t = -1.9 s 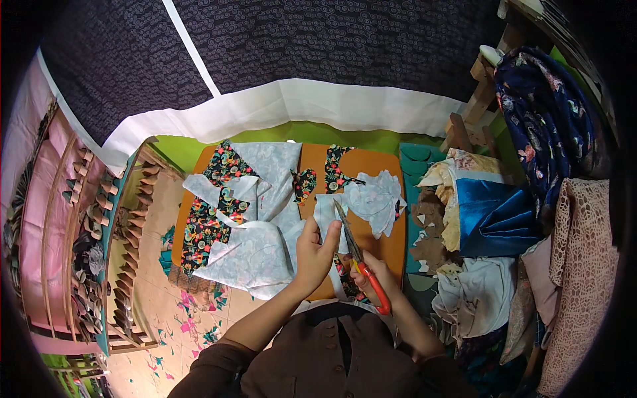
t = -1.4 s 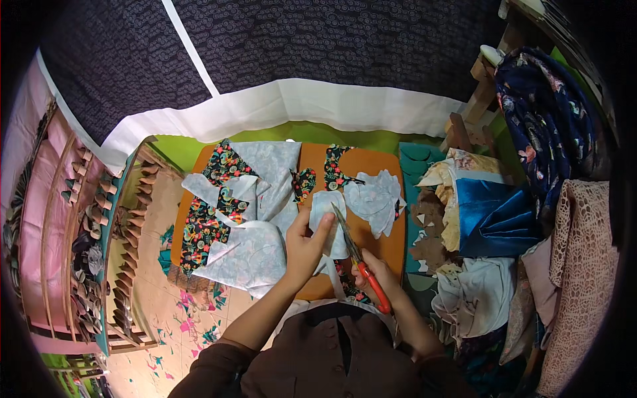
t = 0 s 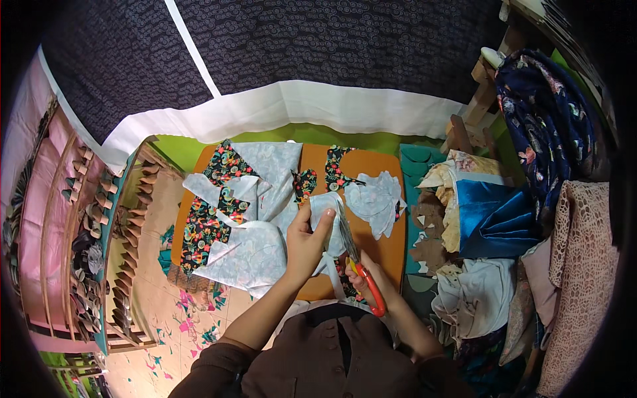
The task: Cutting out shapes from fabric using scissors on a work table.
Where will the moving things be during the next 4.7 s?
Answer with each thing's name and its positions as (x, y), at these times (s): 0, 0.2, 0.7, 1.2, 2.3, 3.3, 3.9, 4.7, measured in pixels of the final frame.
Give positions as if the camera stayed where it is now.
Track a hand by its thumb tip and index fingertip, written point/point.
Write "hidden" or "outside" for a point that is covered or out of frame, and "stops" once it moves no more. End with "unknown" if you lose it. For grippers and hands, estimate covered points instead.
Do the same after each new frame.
red and yellow handled scissors: (355, 260) (354, 260) (361, 257) (362, 256) (364, 256) (366, 261) (364, 261) (365, 238)
small pale blue fabric piece: (329, 217) (329, 204) (333, 210) (332, 214) (333, 230) (330, 239) (328, 243) (317, 248)
left hand: (331, 211)/(329, 205) (333, 213)/(324, 194) (342, 218)/(335, 205) (338, 214)/(335, 208) (341, 228)/(340, 226) (332, 221)/(332, 225) (333, 225)/(332, 227) (311, 215)/(318, 219)
right hand: (347, 276)/(351, 263) (349, 277)/(349, 263) (359, 272)/(355, 267) (354, 272)/(357, 263) (363, 272)/(354, 263) (359, 277)/(357, 263) (361, 274)/(353, 266) (362, 241)/(353, 241)

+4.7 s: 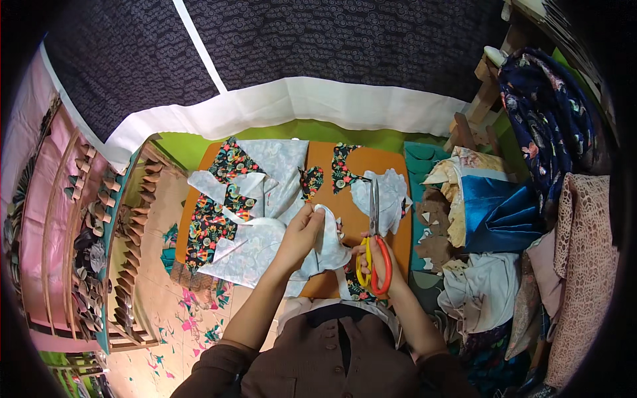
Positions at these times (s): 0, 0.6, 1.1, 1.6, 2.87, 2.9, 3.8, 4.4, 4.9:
red and yellow handled scissors: (374, 234) (352, 227) (343, 202) (304, 196) (278, 232) (277, 230) (269, 227) (275, 230) (281, 232)
small pale blue fabric piece: (328, 242) (319, 235) (320, 234) (300, 235) (244, 182) (244, 179) (236, 176) (241, 168) (251, 170)
left hand: (322, 209)/(329, 213) (309, 227)/(309, 229) (303, 244)/(311, 244) (296, 248)/(300, 231) (250, 193)/(250, 193) (250, 191)/(250, 190) (250, 191)/(247, 194) (252, 197)/(248, 181) (263, 203)/(251, 194)
right hand: (371, 237)/(362, 236) (339, 233)/(343, 227) (331, 227)/(333, 210) (299, 223)/(299, 204) (270, 248)/(277, 222) (266, 251)/(274, 223) (254, 248)/(265, 230) (263, 245)/(269, 231) (267, 245)/(273, 230)

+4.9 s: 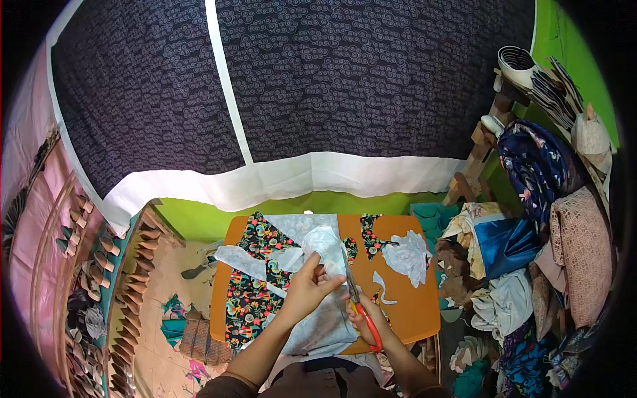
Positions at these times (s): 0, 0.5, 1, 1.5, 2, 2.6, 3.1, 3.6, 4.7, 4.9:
small pale blue fabric piece: (325, 249) (330, 251) (324, 250) (333, 254) (333, 255) (335, 255) (335, 252) (337, 254) (334, 258) (332, 258)
left hand: (342, 278)/(328, 271) (346, 284)/(325, 277) (341, 266)/(324, 267) (349, 269)/(328, 274) (349, 272)/(329, 268) (348, 277)/(332, 265) (351, 265)/(330, 265) (352, 268)/(330, 268) (349, 271)/(330, 257) (346, 270)/(327, 254)
right hand: (349, 313)/(344, 300) (360, 315)/(350, 299) (353, 316)/(351, 303) (352, 318)/(349, 302) (362, 319)/(350, 303) (366, 315)/(354, 305) (357, 317)/(351, 307) stops

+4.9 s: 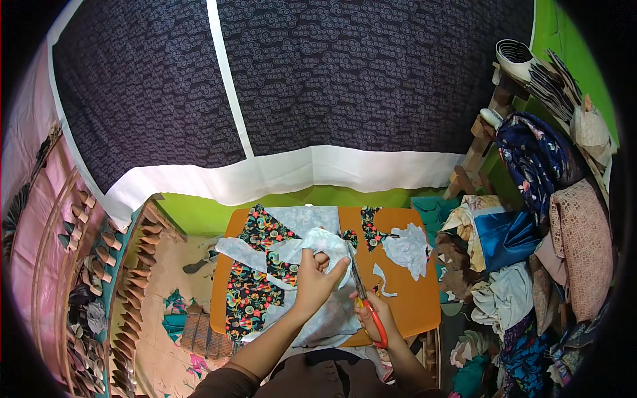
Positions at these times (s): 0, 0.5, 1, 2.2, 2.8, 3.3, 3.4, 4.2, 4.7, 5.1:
red and yellow handled scissors: (363, 296) (366, 297) (365, 298) (364, 300) (365, 300) (365, 300) (364, 301) (366, 302) (378, 292) (381, 272)
small pale blue fabric piece: (330, 247) (332, 248) (329, 249) (330, 250) (333, 252) (336, 262) (338, 264) (339, 267) (344, 272) (348, 276)
left hand: (345, 259)/(326, 243) (347, 265)/(328, 248) (346, 265)/(320, 229) (344, 266)/(316, 228) (341, 266)/(309, 228) (344, 268)/(307, 225) (342, 270)/(309, 226) (346, 276)/(313, 228) (349, 287)/(314, 229) (352, 295)/(329, 238)
right hand: (358, 307)/(354, 299) (361, 307)/(356, 299) (357, 310)/(356, 299) (358, 313)/(356, 302) (358, 314)/(357, 303) (359, 314)/(356, 303) (360, 314)/(355, 303) (360, 314)/(357, 306) (376, 302)/(366, 292) (360, 285)/(367, 269)

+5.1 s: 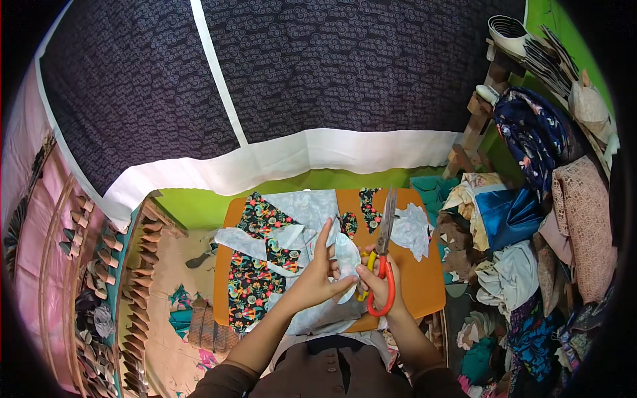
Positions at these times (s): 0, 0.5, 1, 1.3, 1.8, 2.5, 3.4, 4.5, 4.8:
red and yellow handled scissors: (381, 254) (371, 268) (377, 274) stops
small pale blue fabric piece: (347, 259) (337, 261) (360, 264) (376, 259) (390, 256) (398, 233) hidden hidden hidden
large floral fabric with pale backing: (285, 263) (285, 263) (285, 263) (285, 263) (285, 263) (285, 263) (293, 269) stops
left hand: (352, 279)/(325, 220) (338, 265)/(310, 229) (351, 253)/(330, 228) (371, 249)/(346, 226) (375, 261)/(385, 265) (383, 239)/(381, 236) (346, 307)/(347, 299) (307, 310)/(306, 306) (279, 286)/(279, 280)
right hand: (360, 268)/(367, 251) (369, 278)/(376, 266) (375, 285)/(379, 272) (397, 253)/(383, 255) (402, 246)/(393, 241) (425, 231)/(422, 224) (361, 299)/(355, 295) (341, 288)/(336, 290) (351, 263)/(343, 259)

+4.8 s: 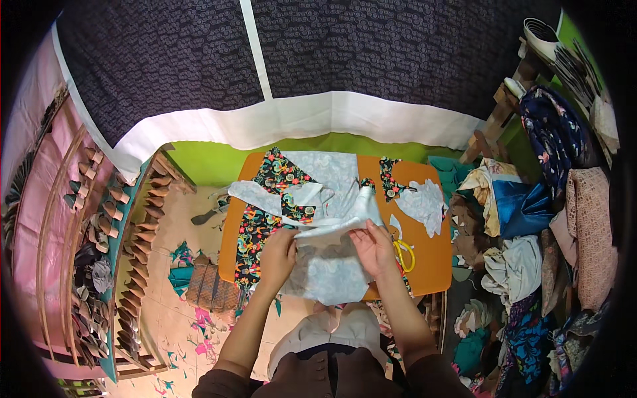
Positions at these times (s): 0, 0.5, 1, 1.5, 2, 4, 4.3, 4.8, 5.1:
red and yellow handled scissors: (398, 247) (398, 247) (398, 247) (398, 247) (392, 240) (361, 290) (354, 282) (357, 284) (355, 276)
large floral fabric with pale backing: (309, 227) (311, 225) (319, 224) (321, 217) (308, 231) stops
left hand: (295, 241)/(296, 234) (332, 259)/(354, 264) (321, 234)/(325, 232) (317, 215)/(312, 212) (326, 257)/(328, 262) (334, 267)/(336, 271) (333, 267)/(336, 273) (334, 268)/(337, 273) (338, 271)/(339, 276)
right hand: (371, 225)/(363, 220) (366, 232)/(347, 228) (395, 221)/(379, 210) (401, 192)/(388, 183) (388, 269)/(390, 258) (376, 323)/(363, 297) (364, 307)/(355, 291) (368, 290)/(358, 298) (369, 290)/(357, 285)

